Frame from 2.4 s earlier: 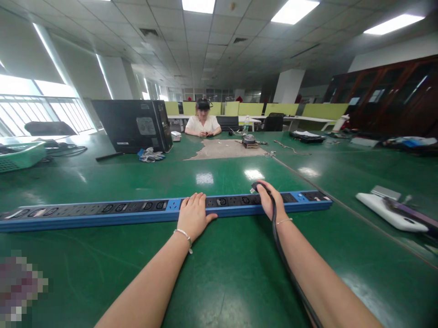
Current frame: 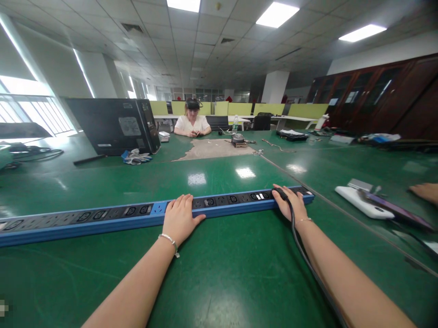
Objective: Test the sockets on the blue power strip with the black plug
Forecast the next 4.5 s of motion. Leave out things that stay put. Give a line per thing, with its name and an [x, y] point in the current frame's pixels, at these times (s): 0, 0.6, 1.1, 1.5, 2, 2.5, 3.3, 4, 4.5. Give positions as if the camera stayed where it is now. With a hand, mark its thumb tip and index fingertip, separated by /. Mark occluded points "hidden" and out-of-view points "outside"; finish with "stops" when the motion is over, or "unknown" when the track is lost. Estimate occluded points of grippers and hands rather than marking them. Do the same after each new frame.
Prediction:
black plug with power cord: [276, 191] [290, 185] [286, 191] [281, 187] [276, 193] [281, 190] [254, 188] [245, 196] [245, 198]
left hand: [203, 215]/[194, 198] [202, 215]/[194, 198] [202, 215]/[193, 198] [202, 215]/[193, 197] [203, 215]/[193, 197] [187, 218]/[181, 198] [181, 219]/[174, 199] stops
right hand: [274, 193]/[272, 187] [292, 186]/[287, 183] [286, 191]/[285, 186] [285, 186]/[284, 180] [274, 193]/[273, 188] [277, 187]/[279, 192] [256, 181]/[254, 185] [243, 192]/[247, 196] [242, 196]/[245, 200]

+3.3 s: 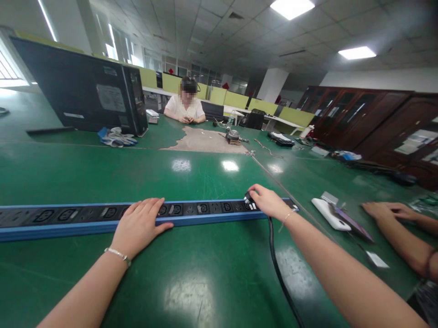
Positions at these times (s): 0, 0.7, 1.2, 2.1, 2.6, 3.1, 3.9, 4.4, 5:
black plug with power cord: [250, 196] [240, 202] [240, 204] [237, 194] [205, 197] [194, 197] [192, 199] [196, 199] [199, 190]
left hand: [172, 222]/[166, 199] [172, 224]/[166, 200] [172, 223]/[165, 200] [178, 212]/[168, 194] [178, 212]/[168, 193] [178, 213]/[168, 193] [178, 213]/[169, 194] [200, 196]/[189, 192] [202, 182]/[197, 178]
right hand: [253, 190]/[250, 192] [239, 199]/[241, 202] [237, 203]/[238, 206] [235, 194]/[236, 196] [208, 191]/[207, 191] [192, 191]/[194, 191] [190, 197]/[191, 194] [213, 202]/[210, 197] [207, 206]/[204, 197]

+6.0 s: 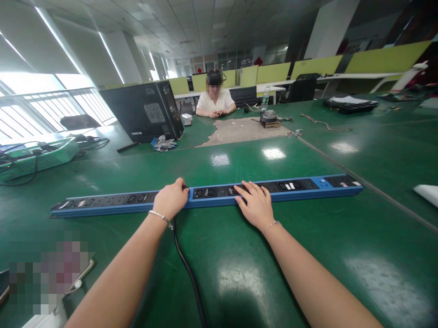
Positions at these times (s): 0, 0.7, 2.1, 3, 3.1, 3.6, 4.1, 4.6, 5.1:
black plug with power cord: [185, 190] [183, 188] [151, 195] [183, 189] [183, 187] [185, 190] [187, 190] [188, 178] [218, 188]
left hand: [186, 189]/[183, 189] [183, 186]/[180, 185] [155, 195]/[152, 195] [186, 188]/[183, 188] [186, 187]/[183, 187] [187, 189]/[185, 187] [190, 191]/[188, 190] [190, 178]/[186, 177] [219, 185]/[217, 185]

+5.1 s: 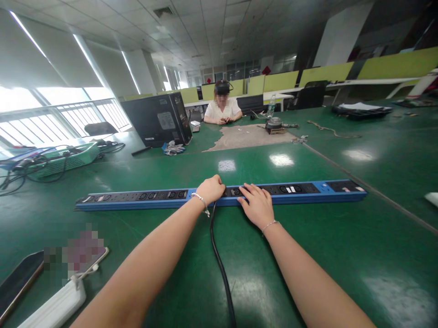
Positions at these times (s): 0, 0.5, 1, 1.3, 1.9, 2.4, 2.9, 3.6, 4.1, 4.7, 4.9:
black plug with power cord: [221, 189] [224, 190] [227, 191] [227, 192] [227, 190] [226, 190] [235, 166] [278, 187] [274, 189] [320, 173] [316, 183]
left hand: [221, 186]/[221, 186] [223, 186]/[222, 184] [227, 188]/[226, 186] [226, 184]/[222, 190] [215, 200]/[210, 186] stops
right hand: [240, 197]/[239, 189] [240, 197]/[239, 189] [239, 198]/[239, 189] [240, 195]/[236, 192] [225, 187]/[228, 188] [223, 187]/[229, 188] [235, 162]/[243, 167] [273, 183]/[278, 186] [270, 187]/[275, 187] [317, 170]/[325, 174] [315, 179]/[321, 182]

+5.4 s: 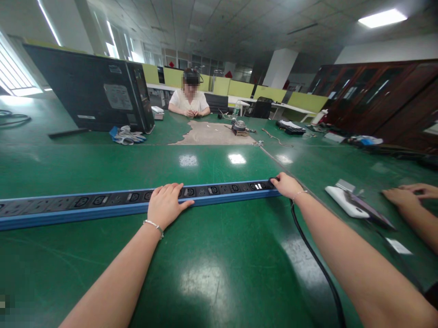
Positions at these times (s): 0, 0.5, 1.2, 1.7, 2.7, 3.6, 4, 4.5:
black plug with power cord: [273, 182] [274, 184] [283, 180] [280, 183] [275, 182] [274, 183] [276, 183] [279, 174]
right hand: [271, 180]/[276, 180] [271, 182]/[275, 182] [284, 177]/[285, 179] [280, 181]/[282, 183] [274, 180]/[276, 182] [272, 183]/[274, 184] [273, 183]/[275, 184] [279, 175]/[281, 177]

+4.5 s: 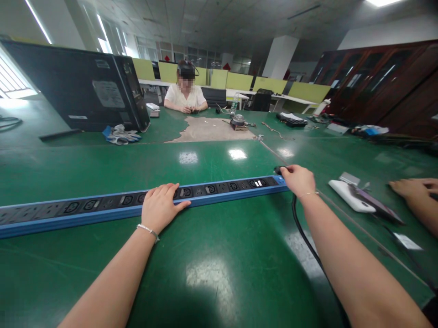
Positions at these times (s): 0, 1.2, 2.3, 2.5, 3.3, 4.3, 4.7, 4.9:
black plug with power cord: [279, 170] [246, 185] [201, 189] stops
left hand: [188, 202]/[179, 186] [188, 202]/[179, 186] [189, 202]/[179, 186] [189, 202]/[179, 186] [188, 202]/[180, 186] [188, 202]/[180, 186] [192, 196]/[192, 182] [197, 197]/[203, 186]
right hand: [280, 171]/[281, 173] [244, 184]/[249, 185] [200, 185]/[206, 196] [198, 190]/[203, 196] [198, 190]/[202, 199] [194, 195]/[200, 202] [220, 186]/[220, 191] [227, 192]/[224, 188]

